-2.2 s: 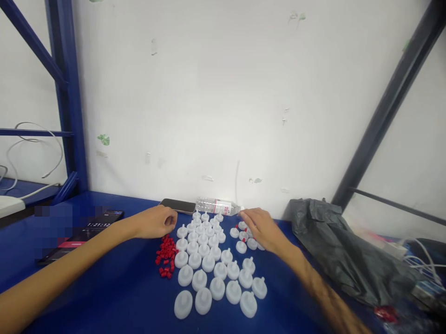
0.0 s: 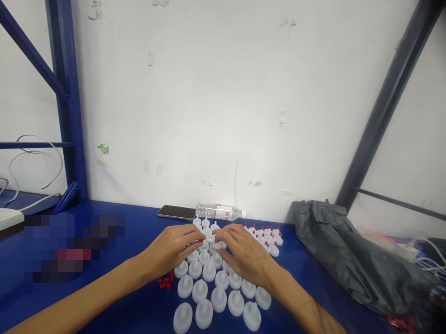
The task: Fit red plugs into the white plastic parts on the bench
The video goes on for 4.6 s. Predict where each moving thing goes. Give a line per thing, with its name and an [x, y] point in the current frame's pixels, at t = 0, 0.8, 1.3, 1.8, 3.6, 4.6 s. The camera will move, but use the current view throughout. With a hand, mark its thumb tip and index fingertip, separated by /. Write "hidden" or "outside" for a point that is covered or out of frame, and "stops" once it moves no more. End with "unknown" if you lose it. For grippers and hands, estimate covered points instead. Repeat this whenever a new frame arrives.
white oval plastic part: [219, 244] [213, 245] [211, 246] [210, 247] [258, 226] hidden
left hand: [196, 238]/[203, 243] [199, 240]/[208, 241] [195, 239]/[199, 252] [197, 244]/[198, 258] [170, 228]/[170, 236] [161, 249]/[159, 245]
right hand: [219, 248]/[208, 244] [213, 253]/[207, 252] [214, 255]/[208, 257] [216, 257]/[206, 261] [256, 214]/[248, 220] [224, 244]/[224, 245]

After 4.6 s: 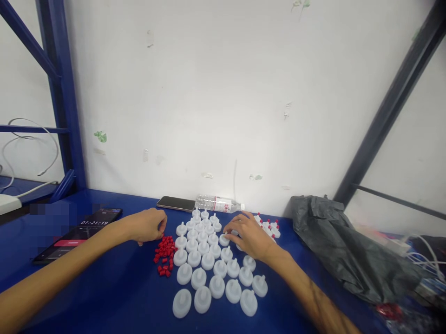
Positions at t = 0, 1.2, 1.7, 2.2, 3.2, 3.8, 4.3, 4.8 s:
white oval plastic part: [224, 239] [217, 242] [214, 238] [211, 237] [257, 218] [256, 218] hidden hidden
small red plug: hidden hidden [207, 236] [205, 238] [258, 213] hidden hidden hidden
right hand: [223, 235]/[222, 236] [203, 252]/[207, 237] [207, 247]/[204, 234] [206, 248]/[198, 245] [257, 205]/[257, 210] [254, 209]/[251, 217] [257, 213]/[249, 213] [236, 216]/[224, 214]

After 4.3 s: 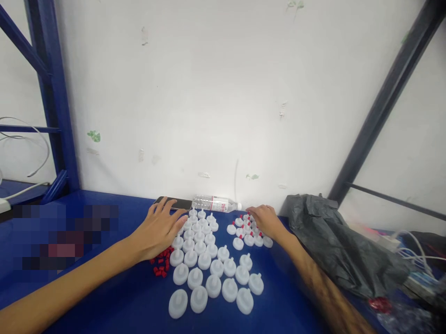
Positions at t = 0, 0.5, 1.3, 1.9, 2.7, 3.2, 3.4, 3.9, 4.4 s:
white oval plastic part: [214, 226] [214, 226] [215, 226] [221, 219] [207, 232] [205, 235] [205, 237] [203, 239] [202, 240]
left hand: [182, 217]/[185, 212] [163, 221]/[165, 231] [169, 236]/[168, 241] [176, 224]/[174, 229] [198, 231]/[201, 235] [194, 233]/[198, 238] [187, 233]/[195, 240] [186, 238]/[193, 245] [188, 235]/[187, 248]
right hand: [253, 212]/[246, 213] [232, 216]/[220, 214] [232, 234]/[210, 227] [227, 220]/[213, 220] [213, 241]/[198, 246] [207, 243]/[197, 244] [214, 243]/[199, 249] [215, 243]/[199, 253] [205, 245]/[195, 254]

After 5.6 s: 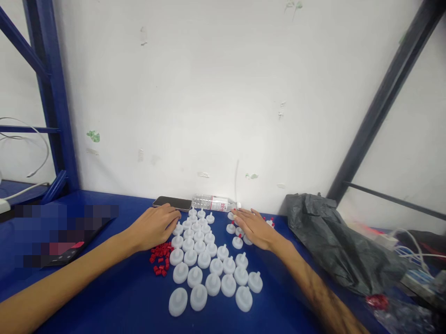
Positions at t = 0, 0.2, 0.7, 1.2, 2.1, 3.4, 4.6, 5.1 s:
white oval plastic part: [210, 219] [210, 219] [210, 219] [210, 219] [222, 221] [203, 230] [220, 219] [229, 220]
small red plug: hidden hidden hidden hidden hidden [199, 229] [219, 213] hidden
left hand: [172, 217]/[176, 224] [173, 219]/[177, 226] [180, 219]/[183, 203] [171, 224]/[169, 230] [180, 216]/[180, 223] [195, 228]/[195, 237] [171, 216]/[163, 223] [163, 238]/[159, 238]
right hand: [235, 218]/[227, 213] [231, 222]/[224, 217] [226, 223]/[220, 215] [223, 225]/[213, 217] [215, 223]/[213, 220] [200, 241]/[200, 241] [216, 224]/[209, 223] [219, 224]/[223, 233]

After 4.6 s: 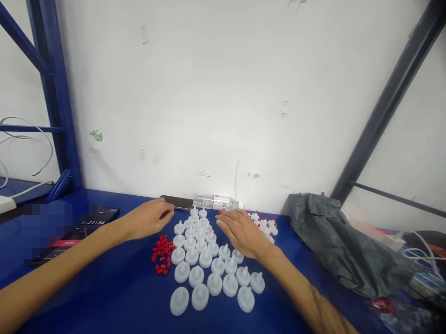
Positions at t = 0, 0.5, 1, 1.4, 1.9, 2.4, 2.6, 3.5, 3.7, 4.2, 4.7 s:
white oval plastic part: [221, 218] [230, 219] hidden hidden hidden hidden hidden hidden hidden hidden hidden
white oval plastic part: [211, 238] [211, 238] [209, 237] [216, 230] [209, 230] [206, 236] [205, 230] [200, 232] [203, 230] [225, 213] [224, 225]
small red plug: hidden hidden hidden hidden [193, 224] [197, 231] [198, 227] hidden hidden [225, 207] hidden
left hand: [172, 215]/[164, 221] [164, 237]/[160, 236] [161, 240]/[161, 237] [168, 231]/[166, 230] [191, 224]/[192, 226] [194, 231]/[198, 236] [196, 223]/[199, 229] [188, 231]/[196, 240] [190, 227]/[199, 234] [170, 209]/[164, 219] [163, 238]/[159, 237]
right hand: [218, 223]/[211, 223] [221, 223]/[224, 232] [212, 233]/[209, 247] [211, 233]/[208, 234] [207, 238]/[196, 226] [204, 241]/[193, 224] [206, 236]/[194, 220] [208, 238]/[185, 240] [213, 233]/[188, 234] [229, 219]/[218, 214] [222, 225]/[218, 227]

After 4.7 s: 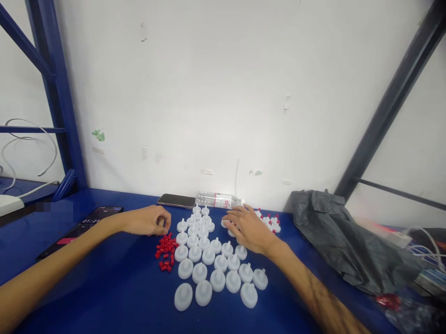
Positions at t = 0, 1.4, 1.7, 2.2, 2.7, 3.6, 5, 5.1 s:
white oval plastic part: [206, 211] [204, 211] [208, 208] [211, 224] [208, 229] [203, 231] [218, 225] [217, 227]
small red plug: hidden hidden hidden [197, 220] [200, 226] hidden [220, 217] [222, 219]
left hand: [166, 235]/[162, 234] [172, 227]/[170, 225] [179, 214]/[178, 218] [195, 220]/[200, 221] [199, 226]/[203, 229] [185, 230]/[189, 239] [173, 210]/[178, 214] [171, 215]/[169, 220]
right hand: [224, 222]/[220, 224] [204, 208]/[204, 215] [204, 208]/[202, 208] [214, 229]/[201, 221] [209, 235]/[196, 222] [204, 239]/[193, 236] [221, 226]/[212, 229] [221, 227]/[215, 234]

